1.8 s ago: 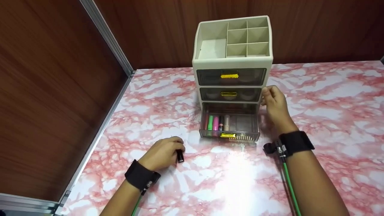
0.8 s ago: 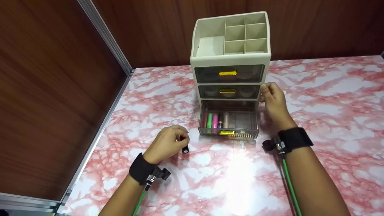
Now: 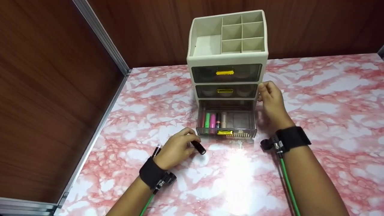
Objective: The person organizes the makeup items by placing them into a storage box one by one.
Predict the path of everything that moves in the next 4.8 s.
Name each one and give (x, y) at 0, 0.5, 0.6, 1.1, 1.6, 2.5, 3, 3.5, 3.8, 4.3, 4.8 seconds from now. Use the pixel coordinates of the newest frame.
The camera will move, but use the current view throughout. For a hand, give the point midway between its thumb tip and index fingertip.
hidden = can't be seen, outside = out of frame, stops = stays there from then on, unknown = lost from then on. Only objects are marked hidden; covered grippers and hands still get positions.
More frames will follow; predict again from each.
black lipstick tube: (198, 147) (205, 137) (207, 136) (216, 126) (224, 120) (237, 111) (235, 116) (234, 118) (232, 119) stops
left hand: (202, 143) (211, 136) (212, 135) (218, 123) (235, 118) (243, 104) (243, 107) (242, 113) (240, 114) (237, 114) (238, 115)

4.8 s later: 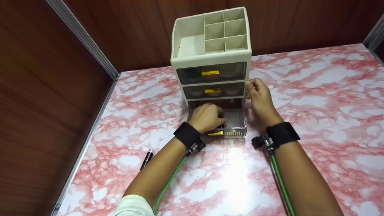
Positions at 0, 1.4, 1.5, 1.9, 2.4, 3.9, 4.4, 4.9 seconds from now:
black lipstick with clear cap: (147, 159) (147, 159) (147, 159) (147, 159) hidden (157, 152) (180, 129) (201, 118)
left hand: (227, 115) (227, 113) (227, 113) (226, 111) (201, 112) (167, 148) (189, 119) (209, 111)

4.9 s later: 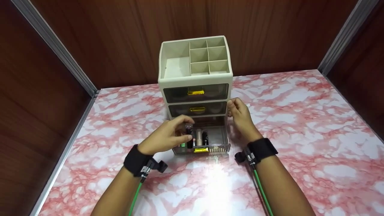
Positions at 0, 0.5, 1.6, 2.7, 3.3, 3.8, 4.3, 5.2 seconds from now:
black lipstick with clear cap: (189, 136) (200, 132) (216, 134) (211, 136) stops
clear drawer with gold handle: (201, 140) (201, 140) (201, 140) (201, 140) (201, 140) (201, 140) (201, 140) (201, 132)
left hand: (196, 129) (207, 125) (223, 131) (217, 133) (210, 129) (181, 139) (176, 149) (174, 141)
right hand: (230, 102) (231, 102) (231, 102) (231, 102) (231, 102) (235, 100) (236, 142) (229, 136)

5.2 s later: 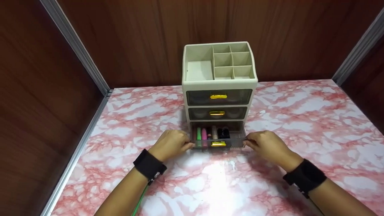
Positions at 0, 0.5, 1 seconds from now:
clear drawer with gold handle: (218, 136) (217, 130) (216, 128)
left hand: (192, 144) (192, 135) (190, 129)
right hand: (247, 142) (245, 134) (244, 127)

